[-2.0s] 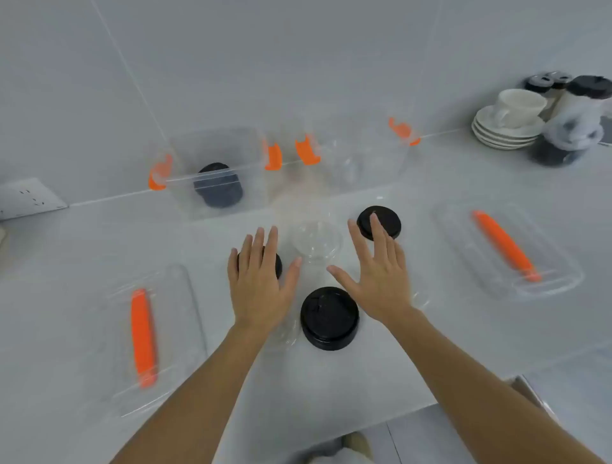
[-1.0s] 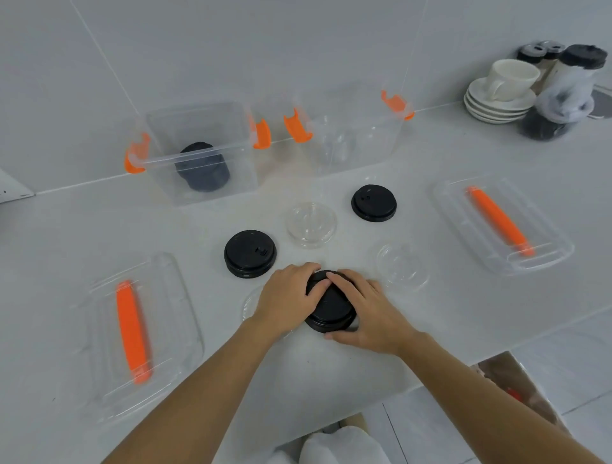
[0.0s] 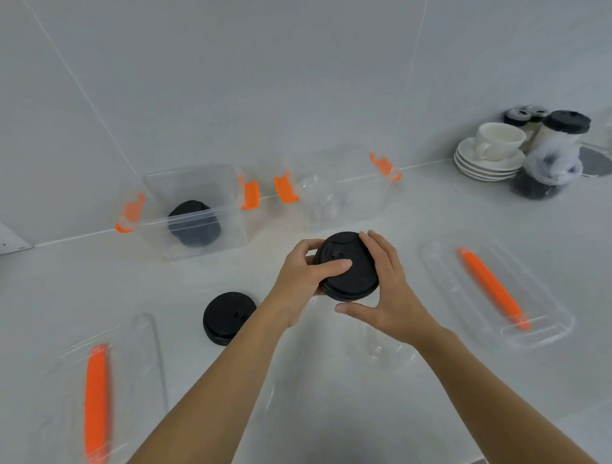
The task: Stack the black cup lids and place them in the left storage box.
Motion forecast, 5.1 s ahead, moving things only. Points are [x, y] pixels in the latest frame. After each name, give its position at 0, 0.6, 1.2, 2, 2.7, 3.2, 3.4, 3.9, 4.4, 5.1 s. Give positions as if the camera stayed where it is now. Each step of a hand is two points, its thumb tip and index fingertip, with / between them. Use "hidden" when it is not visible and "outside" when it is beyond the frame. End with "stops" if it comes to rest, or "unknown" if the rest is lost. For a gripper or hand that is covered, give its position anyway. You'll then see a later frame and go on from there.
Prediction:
black cup lid stack: [346, 266] [367, 238] [360, 253] [360, 253] [309, 223] [226, 260] [219, 279] [225, 303] [227, 307] [197, 260]
left hand: [349, 261]/[335, 243] [364, 232]/[344, 223] [355, 247]/[345, 242] [352, 251]/[335, 243] [304, 216]/[294, 208] [222, 251]/[209, 243] [213, 270]/[203, 264] [213, 290]/[204, 292] [217, 299]/[211, 319] [191, 247]/[180, 266]
right hand: [333, 303]/[356, 233] [370, 235]/[375, 214] [363, 248]/[366, 231] [358, 253]/[360, 232] [308, 220]/[310, 200] [227, 254]/[233, 231] [220, 273]/[227, 250] [220, 293]/[242, 274] [219, 296]/[237, 296] [198, 244]/[212, 238]

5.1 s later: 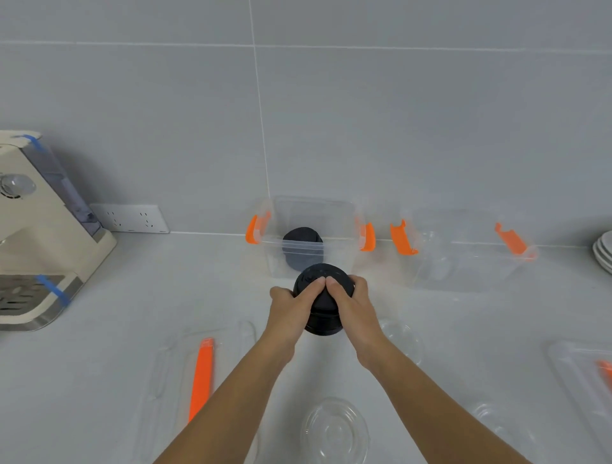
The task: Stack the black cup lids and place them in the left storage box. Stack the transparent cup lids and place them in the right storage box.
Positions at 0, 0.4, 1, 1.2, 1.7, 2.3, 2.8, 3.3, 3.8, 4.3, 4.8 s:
black cup lid stack: [323, 292] [318, 205] [301, 194] [301, 208] [301, 220] [300, 222] [293, 225] stops
left hand: [321, 277]/[300, 291] [321, 189]/[300, 205] [301, 186]/[300, 191] [301, 200]/[301, 204] [304, 203]/[302, 208] [291, 194]/[295, 217] [282, 180]/[274, 200] [306, 149]/[284, 146] [324, 280]/[295, 246] [330, 379]/[300, 342] [336, 426]/[316, 385]
right hand: [329, 277]/[337, 274] [328, 189]/[335, 184] [301, 182]/[310, 184] [300, 195]/[307, 200] [306, 201]/[305, 213] [314, 196]/[324, 204] [327, 177]/[340, 180] [362, 164]/[384, 150] [382, 282]/[415, 239] [336, 453]/[372, 370] outside/[354, 396]

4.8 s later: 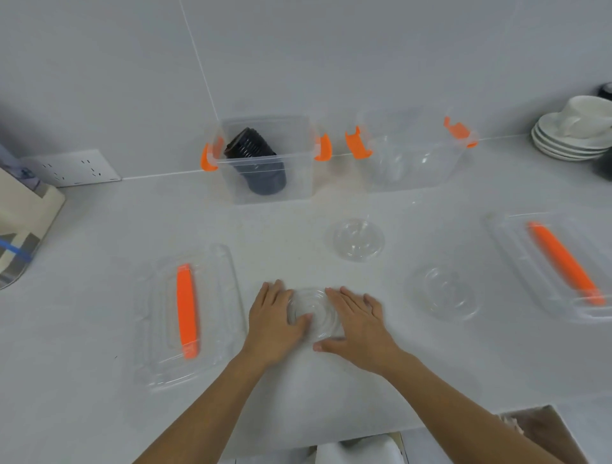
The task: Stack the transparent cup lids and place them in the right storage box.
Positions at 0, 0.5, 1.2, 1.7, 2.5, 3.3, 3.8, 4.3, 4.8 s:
transparent cup lid: [314, 314] [353, 285] [468, 281] [455, 289] [451, 287] [369, 214] [360, 227] stops
left hand: [312, 309]/[292, 284] [339, 274]/[328, 254] [445, 276]/[449, 265] [432, 279]/[422, 270] [437, 286]/[421, 275] [345, 212]/[351, 205] [339, 227]/[341, 223] [347, 236]/[344, 237] [349, 233]/[346, 229]
right hand: [311, 341]/[325, 284] [348, 309]/[364, 249] [452, 305]/[486, 259] [441, 315]/[471, 269] [451, 289]/[467, 281] [384, 210]/[386, 206] [373, 222]/[374, 220] [370, 233]/[390, 240] [365, 229]/[374, 231]

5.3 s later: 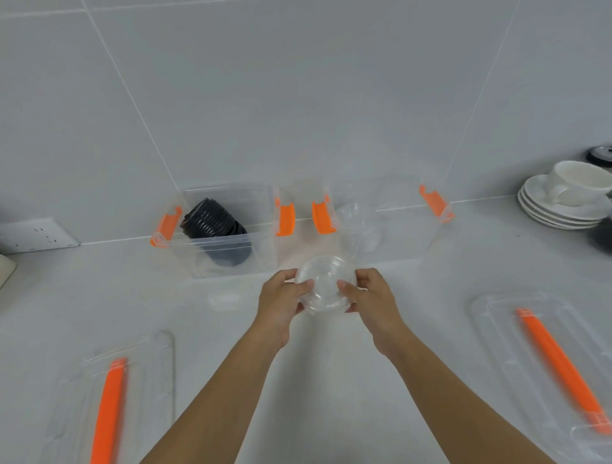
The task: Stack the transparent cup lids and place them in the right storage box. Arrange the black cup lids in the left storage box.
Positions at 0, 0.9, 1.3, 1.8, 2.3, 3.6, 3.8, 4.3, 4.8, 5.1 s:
transparent cup lid: [325, 283] [374, 167] [367, 189] [362, 207] [366, 213] [369, 208] stops
left hand: [311, 281]/[307, 271] [355, 173]/[358, 167] [360, 165]/[353, 182] [357, 178]/[361, 196] [361, 182]/[351, 203] [357, 191]/[356, 205] [353, 185]/[354, 204] [355, 145]/[341, 175] [247, 113]/[237, 133] [177, 149]/[178, 164]
right hand: [339, 279]/[344, 275] [389, 166]/[385, 154] [378, 182]/[376, 174] [366, 196]/[369, 190] [366, 199]/[378, 194] [371, 186]/[372, 203] [372, 181]/[374, 198] [381, 146]/[394, 152] [335, 103]/[351, 100] [267, 122]/[287, 115]

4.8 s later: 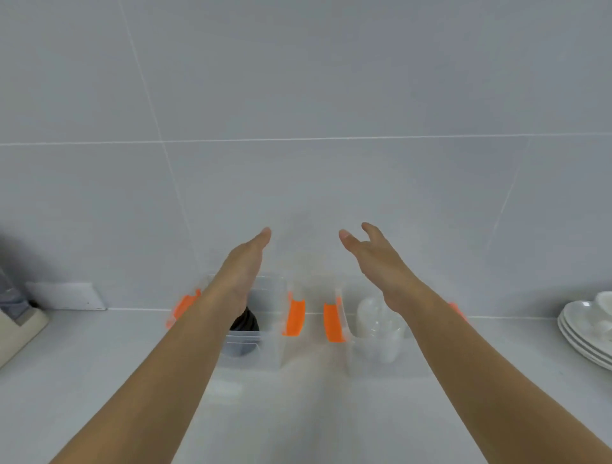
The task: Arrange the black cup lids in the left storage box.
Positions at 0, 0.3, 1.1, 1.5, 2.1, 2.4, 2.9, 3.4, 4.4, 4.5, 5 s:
black cup lid stack: [241, 318] [241, 318] [215, 302] [224, 304] [230, 306] [235, 308] stops
left hand: [265, 227]/[257, 237] [200, 250]/[201, 258] [209, 281]/[209, 291] [217, 291]/[225, 300] [227, 293]/[232, 298] [228, 289]/[229, 301] [234, 286]/[233, 298] [236, 289]/[240, 297] [236, 289]/[244, 297] [230, 284]/[245, 299] [222, 280]/[244, 302]
right hand: [344, 226]/[363, 219] [280, 237]/[304, 226] [235, 271]/[252, 282] [223, 275]/[232, 295] [238, 301]/[236, 300] [231, 291]/[232, 301] [240, 280]/[237, 302] [236, 284]/[236, 302] [237, 280]/[231, 296] [240, 276]/[232, 296] [243, 275]/[231, 301]

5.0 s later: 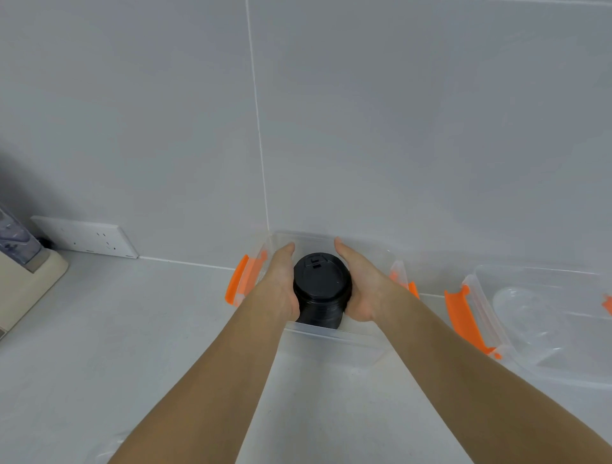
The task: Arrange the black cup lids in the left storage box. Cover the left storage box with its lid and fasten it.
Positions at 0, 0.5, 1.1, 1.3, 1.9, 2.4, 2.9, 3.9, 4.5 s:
clear box lid with orange handle: hidden hidden [191, 448] [191, 448] [191, 448] [191, 448] [190, 459] [258, 345] [320, 245]
left hand: [300, 243]/[325, 274] [297, 242]/[321, 275] [263, 185]/[267, 225] [187, 111]/[204, 140] outside outside outside outside/[48, 421] [123, 360]/[152, 334]
right hand: [330, 239]/[309, 273] [334, 240]/[314, 273] [362, 197]/[367, 220] [398, 153]/[392, 174] [176, 456]/[263, 335] outside outside [327, 404]/[325, 386] [444, 291]/[465, 278]

